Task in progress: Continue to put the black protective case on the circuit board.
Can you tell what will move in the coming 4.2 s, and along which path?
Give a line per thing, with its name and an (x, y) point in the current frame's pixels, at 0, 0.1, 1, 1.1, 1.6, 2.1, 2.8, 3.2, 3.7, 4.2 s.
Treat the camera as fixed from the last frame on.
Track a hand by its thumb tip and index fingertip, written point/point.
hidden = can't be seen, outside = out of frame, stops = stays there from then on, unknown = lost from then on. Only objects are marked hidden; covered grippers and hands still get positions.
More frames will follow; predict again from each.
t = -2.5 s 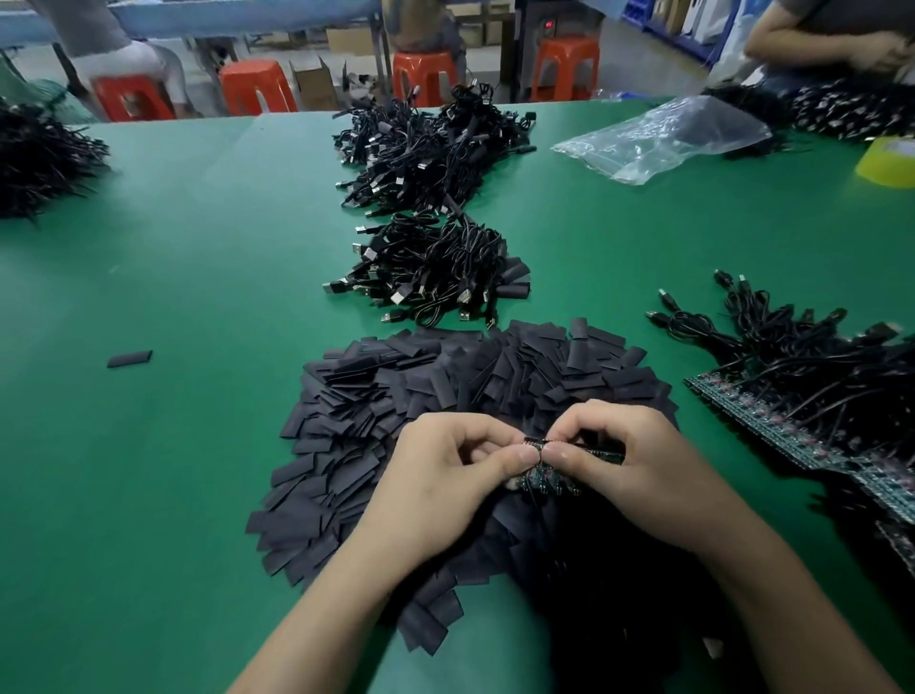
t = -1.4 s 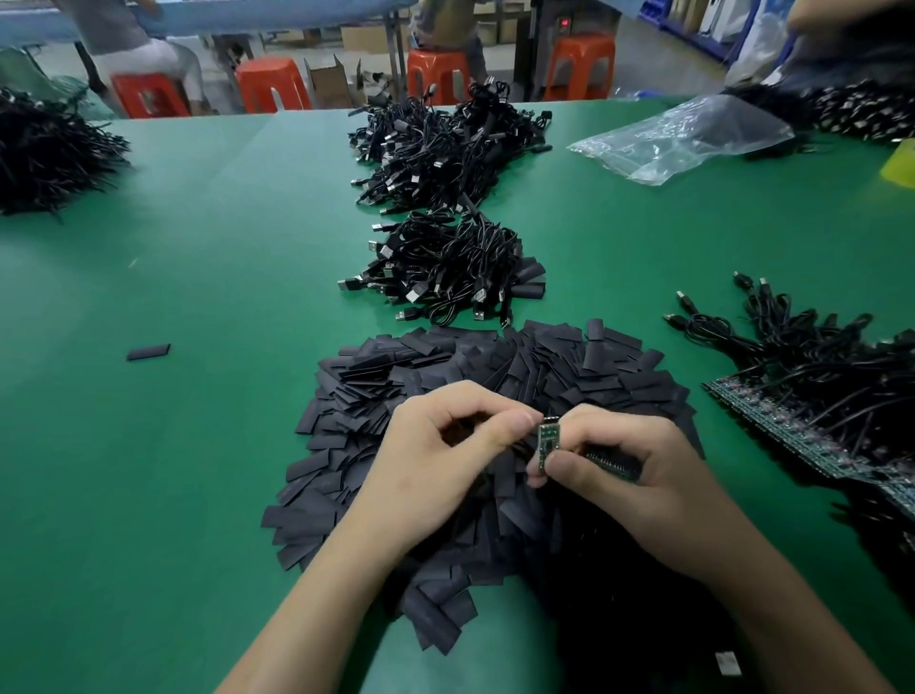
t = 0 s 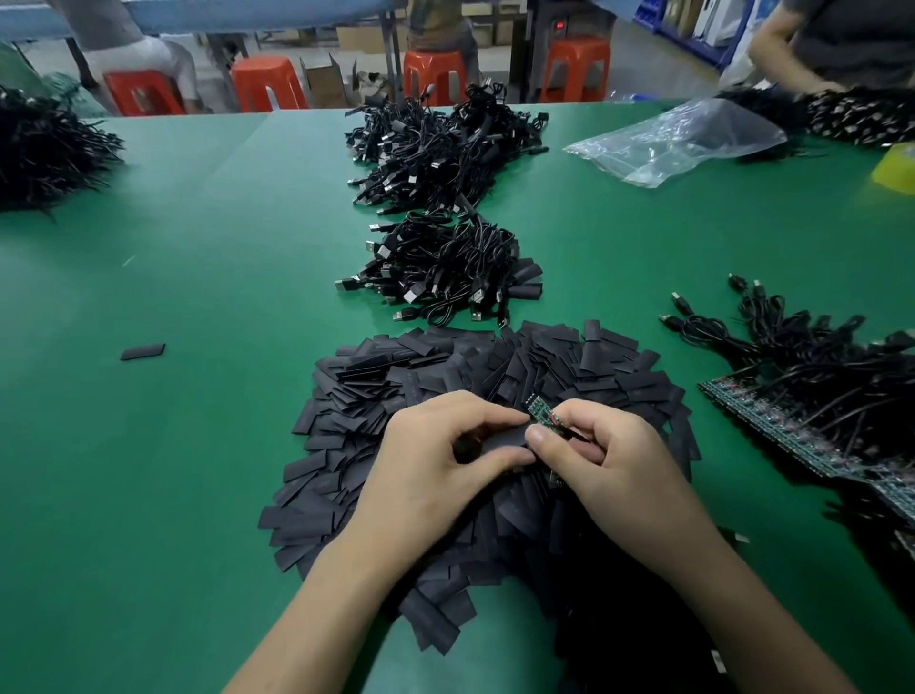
small green circuit board with black cable: (542, 412) (546, 402) (527, 451) (527, 449) (528, 462) (531, 454) (533, 439) (531, 435) (529, 429) (535, 410)
flat black protective sleeve: (506, 438) (502, 429) (499, 448) (499, 443) (497, 460) (503, 451) (499, 434) (500, 430) (503, 427) (516, 402)
left hand: (531, 451)/(525, 417) (518, 441)/(512, 409) (512, 453)/(513, 430) (512, 449)/(513, 425) (509, 472)/(516, 444) (518, 458)/(520, 427) (520, 444)/(518, 422) (519, 439)/(519, 416) (520, 435)/(519, 410) (511, 419)/(489, 384)
right hand: (528, 427)/(541, 458) (553, 408)/(547, 446) (532, 447)/(568, 487) (533, 447)/(570, 487) (537, 454)/(572, 495) (534, 451)/(540, 478) (550, 437)/(549, 445) (544, 436)/(539, 427) (545, 434)/(544, 431) (545, 425)/(550, 422)

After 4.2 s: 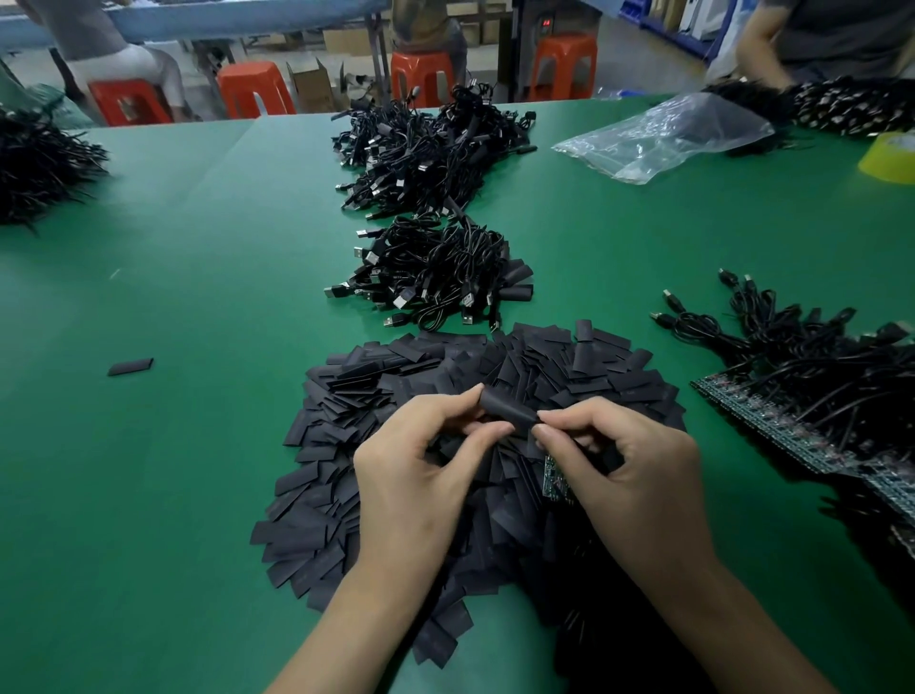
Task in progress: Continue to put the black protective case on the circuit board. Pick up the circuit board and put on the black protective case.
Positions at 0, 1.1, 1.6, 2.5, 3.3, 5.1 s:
green circuit board strip with black cables: (558, 479) (558, 479) (566, 478) (557, 470) (567, 483) (600, 464)
small green circuit board with black cable: (526, 415) (495, 199) hidden hidden hidden hidden
flat black protective sleeve: (508, 408) (494, 191) hidden hidden hidden hidden
small green circuit board with black cable: hidden (551, 475) (548, 476) (531, 463) (525, 478) (725, 288)
left hand: (503, 425)/(479, 390) (503, 428)/(501, 414) (503, 427)/(504, 421) (542, 462)/(531, 457) (527, 469)/(528, 468) (517, 421)/(516, 390)
right hand: (537, 430)/(542, 427) (506, 191)/(515, 206) (549, 493)/(577, 463) (539, 462)/(548, 468) (538, 472)/(536, 472) (665, 298)/(635, 327)

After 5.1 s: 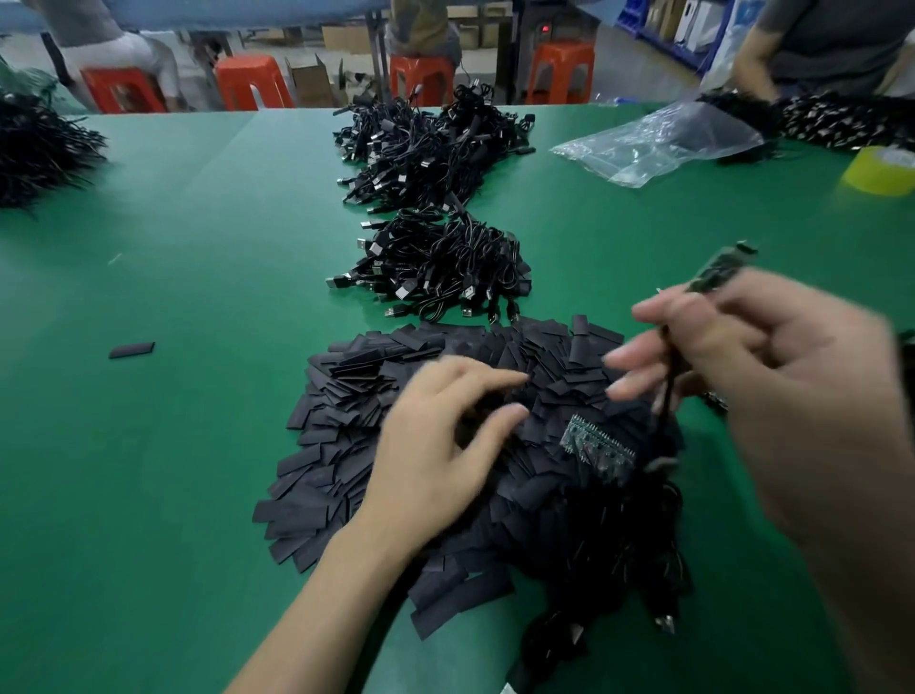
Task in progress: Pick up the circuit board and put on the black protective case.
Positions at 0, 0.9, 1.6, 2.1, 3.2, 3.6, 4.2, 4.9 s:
small green circuit board with black cable: (719, 269) (678, 268) (518, 404) (530, 395) (519, 413) (518, 421) stops
flat black protective sleeve: hidden hidden (472, 398) (502, 408) (486, 413) (495, 418) (498, 422) (500, 424)
left hand: (517, 405)/(517, 376) (567, 478)/(559, 453) (485, 403)/(461, 401) (491, 417)/(494, 405) (489, 414)/(483, 399) (490, 421)/(489, 403) (492, 424)/(494, 402) (493, 422)/(497, 403)
right hand: (664, 279)/(636, 306) (649, 281)/(622, 303) (525, 401)/(559, 438) (520, 410)/(538, 430) (533, 405)/(528, 439) (529, 412)/(524, 446) (532, 412)/(522, 443) (529, 413)/(522, 451)

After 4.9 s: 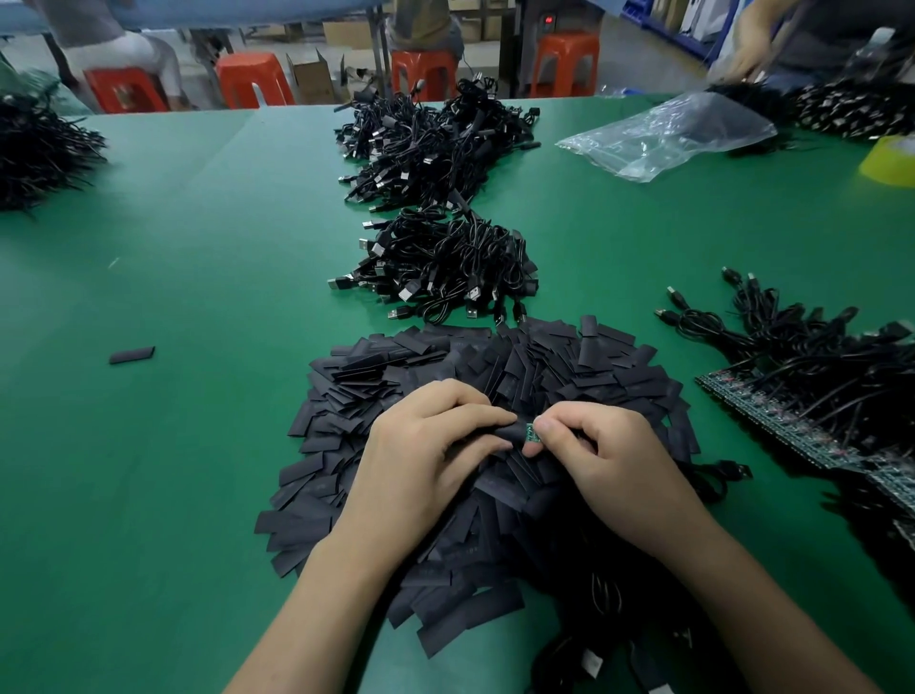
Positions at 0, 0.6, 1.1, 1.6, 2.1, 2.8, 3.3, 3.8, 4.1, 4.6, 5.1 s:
small green circuit board with black cable: (532, 432) (533, 429) (528, 432) (534, 438) (537, 439) (532, 426) (526, 426) (529, 420) (532, 422) (530, 417) (528, 410)
flat black protective sleeve: (508, 432) (504, 428) (504, 430) (502, 441) (503, 440) (496, 426) (487, 425) (486, 420) (493, 427) (495, 419) (495, 414)
left hand: (500, 430)/(504, 410) (504, 434)/(506, 407) (508, 435)/(507, 409) (510, 444)/(515, 423) (517, 448)/(518, 422) (508, 434)/(507, 410) (501, 432)/(500, 407) (504, 429)/(500, 404) (511, 436)/(510, 410) (514, 428)/(512, 403) (511, 423)/(510, 398)
right hand: (538, 420)/(531, 460) (538, 413)/(531, 454) (537, 424)/(532, 457) (537, 422)/(536, 465) (541, 423)/(537, 464) (542, 420)/(539, 419) (536, 436)/(535, 422) (541, 426)/(552, 418) (545, 431)/(554, 423) (549, 414)/(543, 414) (547, 414)/(547, 411)

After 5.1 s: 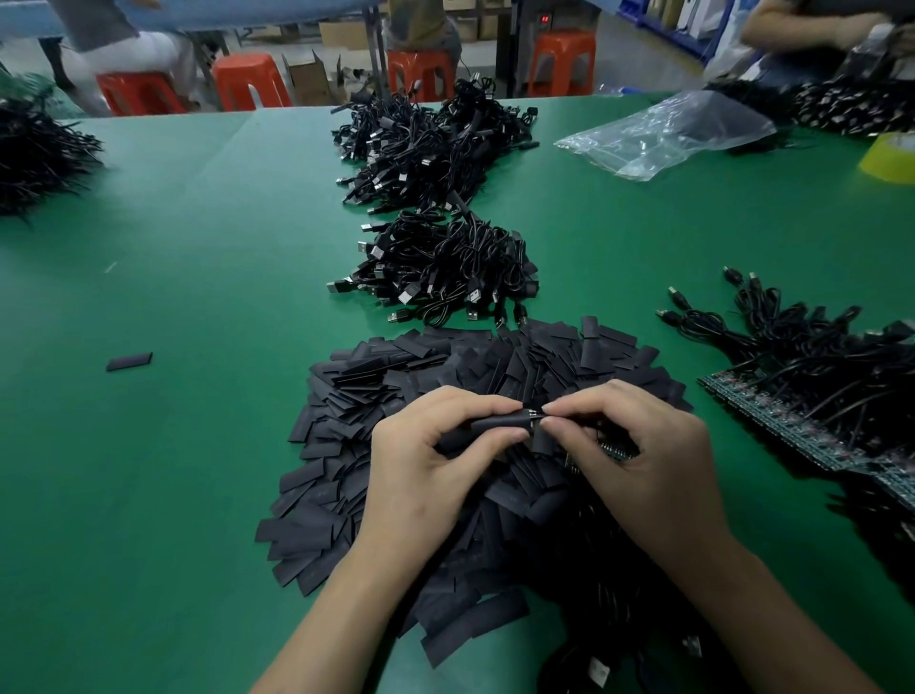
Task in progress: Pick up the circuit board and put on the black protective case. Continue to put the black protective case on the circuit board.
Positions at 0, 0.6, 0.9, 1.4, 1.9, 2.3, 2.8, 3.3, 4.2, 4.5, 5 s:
green circuit board strip with black cables: (612, 451) (612, 451) (612, 451) (612, 451) (612, 451) (612, 451) (612, 451) (593, 463) (607, 477) (609, 480) (625, 470)
small green circuit board with black cable: (532, 416) (530, 425) (530, 421) (527, 407) (513, 406) (519, 392) (518, 204) (532, 242) stops
flat black protective sleeve: (499, 421) (504, 426) (504, 423) (510, 397) (494, 391) (497, 379) (517, 196) (534, 239) stops
small green circuit board with black cable: hidden hidden hidden hidden hidden hidden (574, 451) (574, 452) (560, 466) stops
left hand: (514, 428)/(513, 403) (518, 430)/(517, 409) (516, 429)/(515, 404) (512, 418)/(483, 373) (501, 412)/(471, 360) (503, 409)/(465, 351) (508, 422)/(500, 422) (495, 409)/(504, 418) (563, 470)/(557, 457) (557, 474)/(562, 465) (565, 461)/(571, 458)
right hand: (551, 419)/(551, 415) (546, 424)/(548, 422) (544, 426)/(544, 416) (547, 419)/(545, 417) (538, 427)/(537, 409) (562, 403)/(560, 401) (516, 207)/(519, 224) (581, 448)/(603, 445) (560, 463)/(568, 470) (566, 468)/(575, 479) (603, 456)/(599, 472)

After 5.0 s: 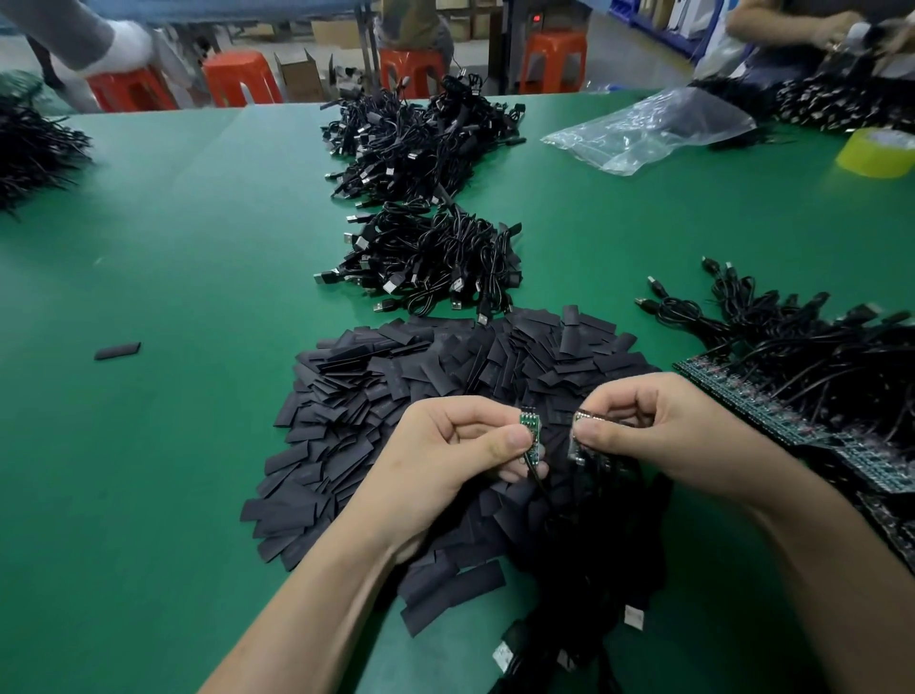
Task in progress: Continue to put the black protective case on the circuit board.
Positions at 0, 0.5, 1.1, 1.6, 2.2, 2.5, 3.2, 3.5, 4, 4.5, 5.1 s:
green circuit board strip with black cables: (588, 438) (611, 453) (633, 467) hidden hidden hidden hidden hidden hidden hidden hidden
small green circuit board with black cable: (530, 436) (514, 406) (552, 316) (513, 397) (521, 376) (506, 405) (508, 429) (514, 437) (518, 431) (513, 419) (514, 411)
flat black protective sleeve: hidden hidden (479, 473) (480, 432) (473, 404) (464, 399) (478, 425) (479, 433) (486, 432) (481, 420) (482, 414)
left hand: (535, 434)/(541, 431) (523, 419)/(517, 414) (511, 500)/(504, 458) (487, 418)/(482, 413) (487, 411)/(484, 386) (478, 402)/(477, 381) (485, 434)/(486, 408) (495, 444)/(493, 415) (504, 442)/(504, 414) (500, 426)/(498, 402) (499, 419)/(498, 399)
right hand: (574, 431)/(571, 447) (542, 415)/(535, 434) (554, 341)/(548, 384) (498, 431)/(515, 442) (536, 387)/(534, 423) (525, 401)/(560, 440) (519, 421)/(564, 456) (520, 429)/(567, 460) (525, 425)/(528, 427) (528, 414)/(525, 412) (535, 409)/(529, 413)

